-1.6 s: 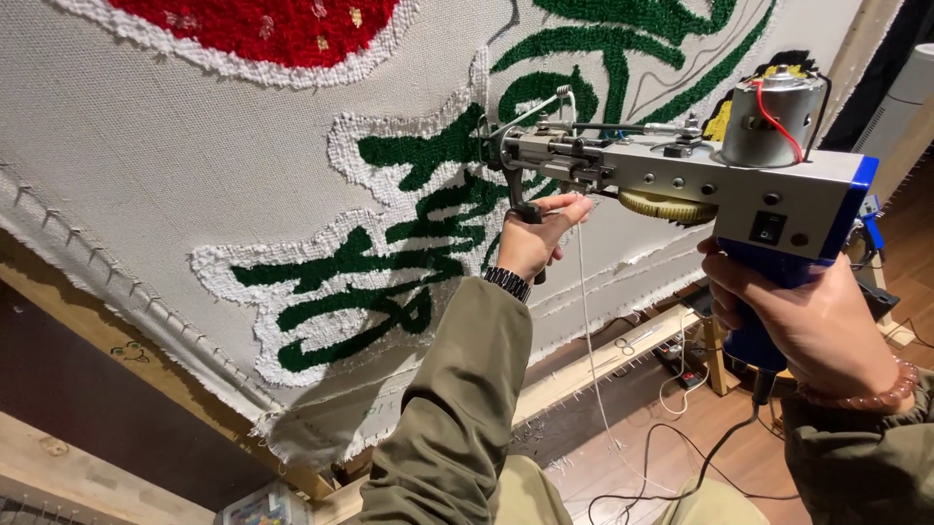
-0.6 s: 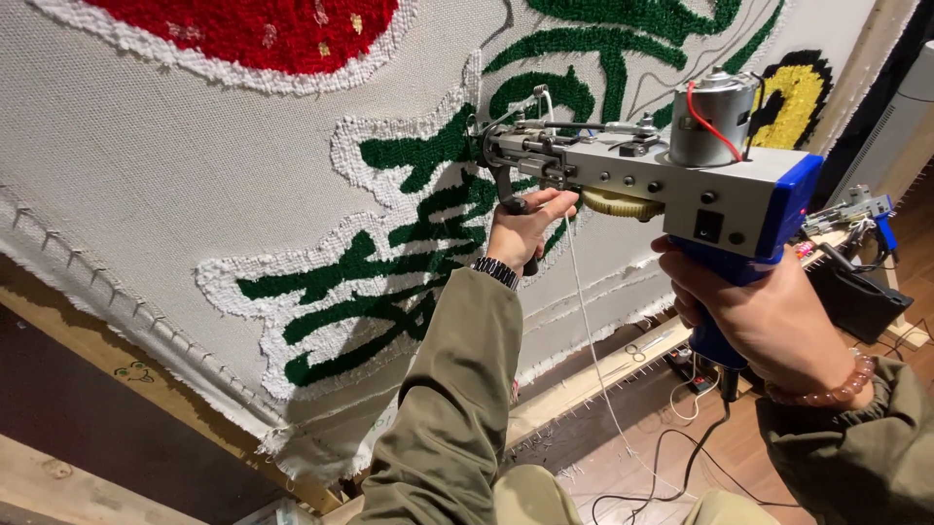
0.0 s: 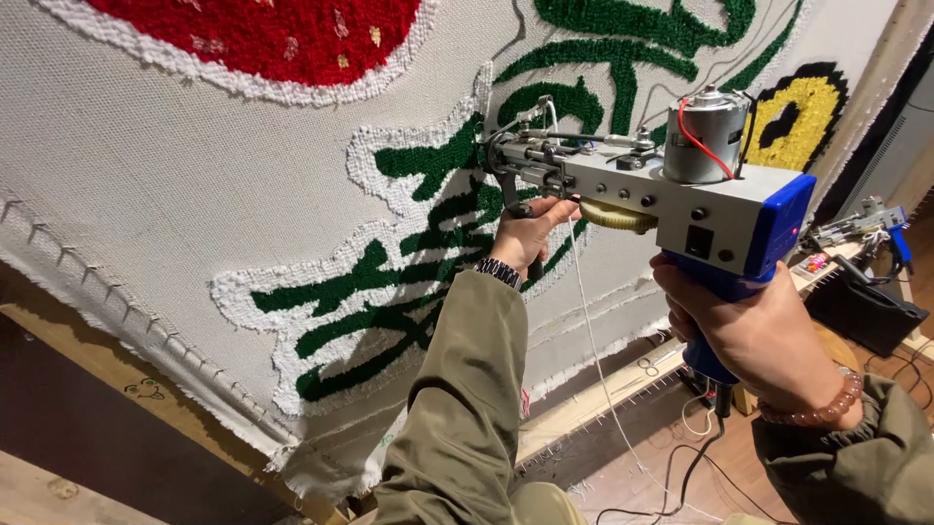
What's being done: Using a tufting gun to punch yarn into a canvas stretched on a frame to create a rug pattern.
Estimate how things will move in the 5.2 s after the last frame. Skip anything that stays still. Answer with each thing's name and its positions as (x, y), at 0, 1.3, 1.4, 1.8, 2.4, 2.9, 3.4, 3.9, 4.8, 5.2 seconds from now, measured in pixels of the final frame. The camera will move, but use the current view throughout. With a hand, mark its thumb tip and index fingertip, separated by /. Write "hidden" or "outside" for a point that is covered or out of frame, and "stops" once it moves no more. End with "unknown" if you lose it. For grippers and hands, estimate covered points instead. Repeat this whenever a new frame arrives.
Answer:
grey and blue tufting gun: (676, 201) (801, 219) (813, 218) (785, 221) (752, 214) (728, 210) (675, 204) (680, 196) (805, 212) (823, 219)
white yarn strand: (587, 309) (656, 323) (663, 325) (645, 335) (630, 329) (623, 319) (614, 308) (601, 297) (635, 324) (624, 335)
left hand: (575, 201)/(571, 204) (632, 223)/(636, 223) (637, 223)/(639, 225) (630, 236)/(633, 233) (619, 239)/(616, 240) (611, 226)/(609, 223) (584, 209)/(581, 210) (584, 201)/(580, 203) (627, 215)/(640, 220) (644, 233)/(646, 238)
right hand: (661, 278)/(681, 263) (791, 307)/(762, 279) (799, 305)/(769, 280) (776, 312)/(753, 288) (748, 299)/(737, 280) (722, 295)/(715, 276) (668, 281)/(681, 258) (665, 280)/(678, 262) (786, 301)/(751, 272) (801, 305)/(765, 278)

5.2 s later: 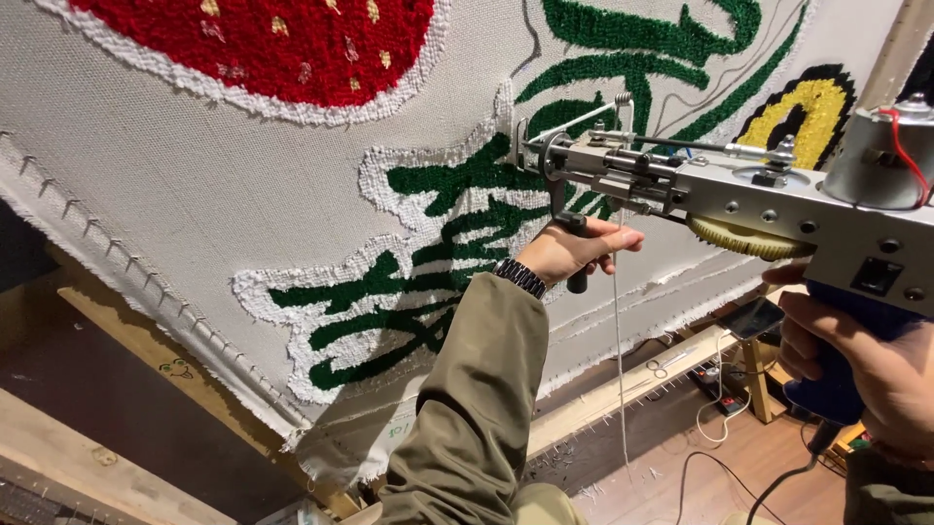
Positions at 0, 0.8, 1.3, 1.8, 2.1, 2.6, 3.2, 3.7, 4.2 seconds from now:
grey and blue tufting gun: (810, 220) (760, 208) (736, 208) (699, 204) (675, 205) (674, 198) (750, 214) (797, 211) (808, 212)
white yarn strand: (619, 332) (597, 335) (598, 327) (583, 320) (577, 309) (586, 301) (627, 315) (631, 321) (630, 325)
left hand: (637, 234)/(643, 240) (623, 246)/(623, 249) (615, 222)/(619, 226) (600, 213)/(604, 221) (586, 208)/(592, 217) (586, 200)/(590, 200) (618, 218)/(593, 226) (636, 224)/(640, 228) (639, 227)/(648, 215)
right hand: (786, 304)/(754, 278) (743, 293)/(740, 287) (727, 292)/(716, 270) (683, 288)/(685, 272) (659, 292)/(667, 262) (655, 271)/(672, 263) (729, 292)/(712, 268) (778, 298)/(750, 270) (783, 300)/(759, 277)

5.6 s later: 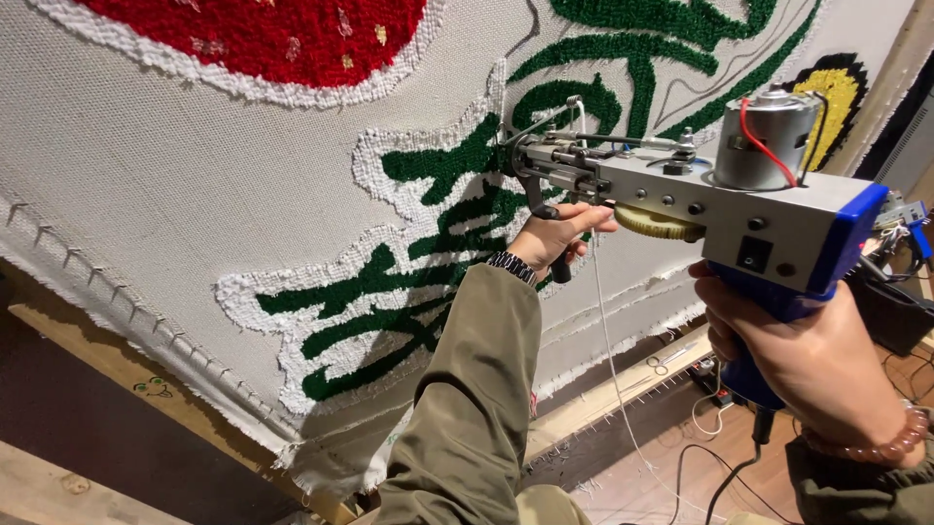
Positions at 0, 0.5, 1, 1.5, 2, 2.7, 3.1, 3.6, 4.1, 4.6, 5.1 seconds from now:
grey and blue tufting gun: (717, 209) (699, 195) (734, 201) (830, 206) (810, 228) (778, 218) (770, 213) (710, 199) (699, 198) (708, 191) (707, 193)
white yarn strand: (606, 318) (613, 298) (649, 306) (666, 317) (651, 334) (634, 331) (631, 330) (619, 316) (619, 306) (611, 292) (602, 292)
left hand: (608, 208)/(611, 216) (598, 195)/(602, 199) (619, 206)/(612, 210) (657, 211)/(660, 213) (653, 232)/(656, 237) (637, 242)/(636, 244) (635, 245)/(632, 245) (611, 213)/(611, 213) (602, 208)/(602, 202) (603, 198)/(601, 198) (603, 196)/(602, 191)
right hand: (702, 297)/(712, 285) (700, 293)/(698, 250) (720, 285)/(719, 266) (817, 304)/(779, 267) (796, 316)/(766, 289) (765, 307)/(748, 284) (757, 305)/(751, 287) (719, 303)/(718, 260) (707, 299)/(706, 254) (712, 295)/(728, 249) (704, 289)/(709, 255)

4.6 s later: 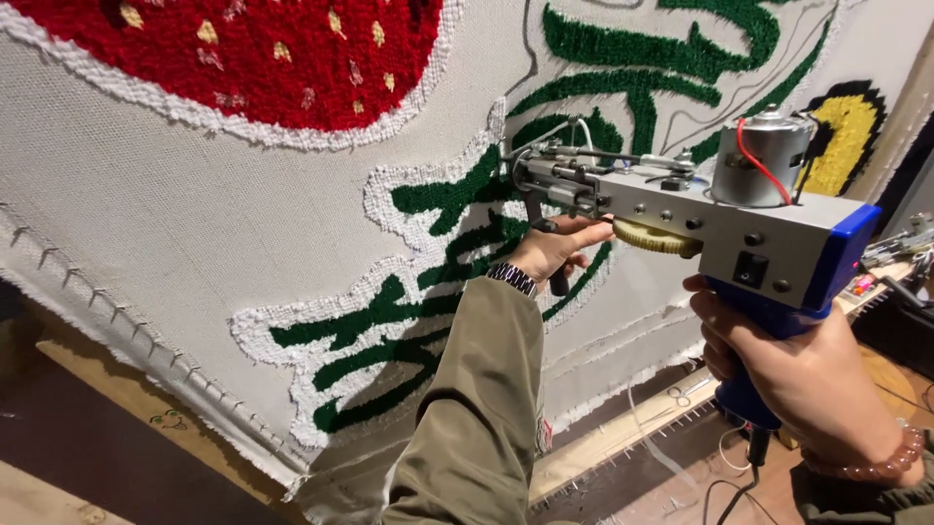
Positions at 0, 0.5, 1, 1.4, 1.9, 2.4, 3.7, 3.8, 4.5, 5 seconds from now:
grey and blue tufting gun: (715, 222) (714, 224) (796, 238) (883, 244) (835, 261) (803, 251) (707, 233) (707, 232) (719, 224) (724, 208)
white yarn strand: (620, 324) (611, 324) (666, 338) (683, 350) (676, 371) (650, 366) (612, 339) (610, 337) (647, 323) (622, 312)
left hand: (609, 229)/(608, 228) (608, 226)/(609, 221) (642, 243)/(649, 247) (676, 245)/(681, 241) (667, 271)/(673, 269) (652, 276)/(654, 275) (608, 237)/(607, 242) (609, 236)/(607, 239) (611, 230)/(613, 231) (615, 219)/(618, 214)
right hand: (723, 330)/(739, 281) (714, 323)/(719, 288) (780, 332)/(752, 305) (850, 352)/(805, 317) (830, 368)/(805, 339) (798, 349)/(785, 341) (719, 337)/(759, 289) (719, 336)/(753, 289) (729, 331)/(757, 286) (726, 308)/(717, 268)

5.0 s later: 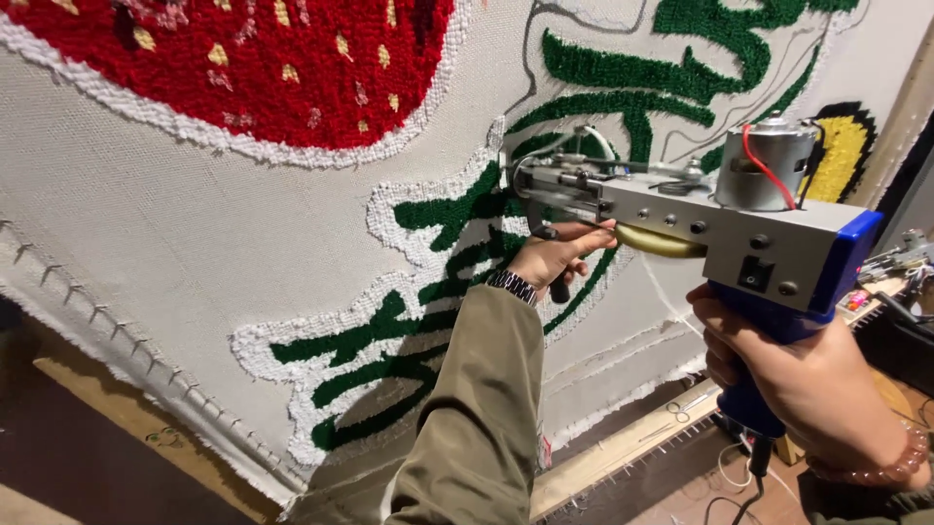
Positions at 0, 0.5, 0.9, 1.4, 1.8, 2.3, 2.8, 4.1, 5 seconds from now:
grey and blue tufting gun: (719, 226) (718, 221) (723, 205) (725, 197) (727, 194) (730, 189) (727, 180) (845, 175) (864, 234)
white yarn strand: (620, 328) (605, 326) (657, 314) (630, 315) (666, 307) (623, 305) (605, 297) (658, 311) (681, 357)
left hand: (613, 236)/(615, 231) (610, 232)/(612, 227) (608, 220)/(612, 213) (608, 217)/(611, 211) (612, 211)/(612, 207) (608, 203)/(613, 201) (608, 197)/(612, 194) (662, 200)/(671, 203) (682, 256)/(686, 258)
right hand: (723, 325)/(714, 285) (726, 322)/(718, 282) (720, 305)/(701, 277) (723, 304)/(721, 268) (732, 305)/(747, 260) (728, 297)/(736, 254) (725, 288)/(712, 255) (844, 287)/(789, 251) (865, 340)/(819, 310)

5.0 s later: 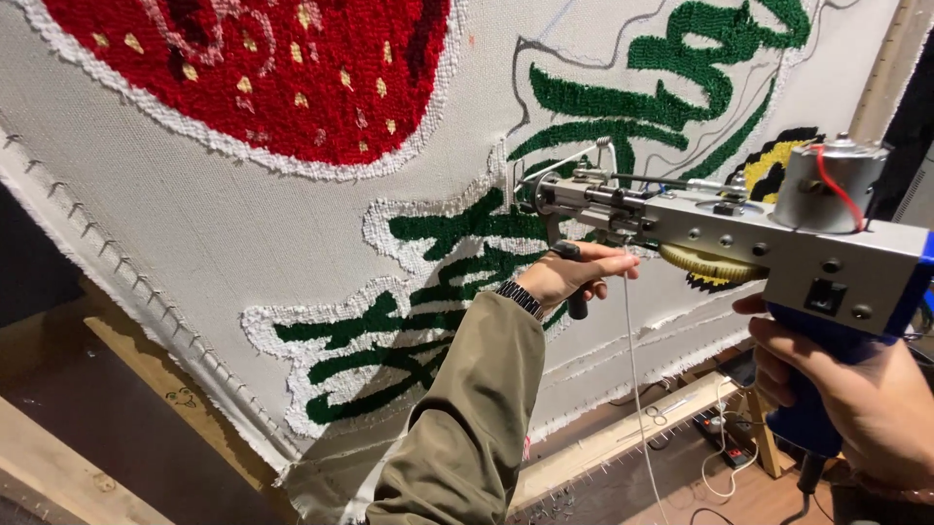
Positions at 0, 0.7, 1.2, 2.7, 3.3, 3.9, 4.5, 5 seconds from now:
grey and blue tufting gun: (773, 246) (737, 272) (713, 271) (741, 288) (712, 282) (720, 282) (677, 275) (655, 272)
white yarn strand: (632, 350) (618, 375) (608, 371) (611, 378) (597, 372) (600, 374) (595, 364) (586, 356)
left hand: (633, 261)/(642, 264) (618, 298)/(622, 296) (608, 287)/(615, 283) (614, 295)/(620, 290) (606, 285)/(602, 286) (606, 287)/(611, 286) (590, 271)/(594, 275) (579, 267)/(572, 271)
right hand: (761, 332)/(734, 309) (727, 355)/(723, 345) (703, 351)/(704, 335) (723, 364)/(713, 360) (698, 355)/(688, 343) (703, 357)/(690, 346) (675, 365)/(684, 338) (657, 360)/(684, 323)

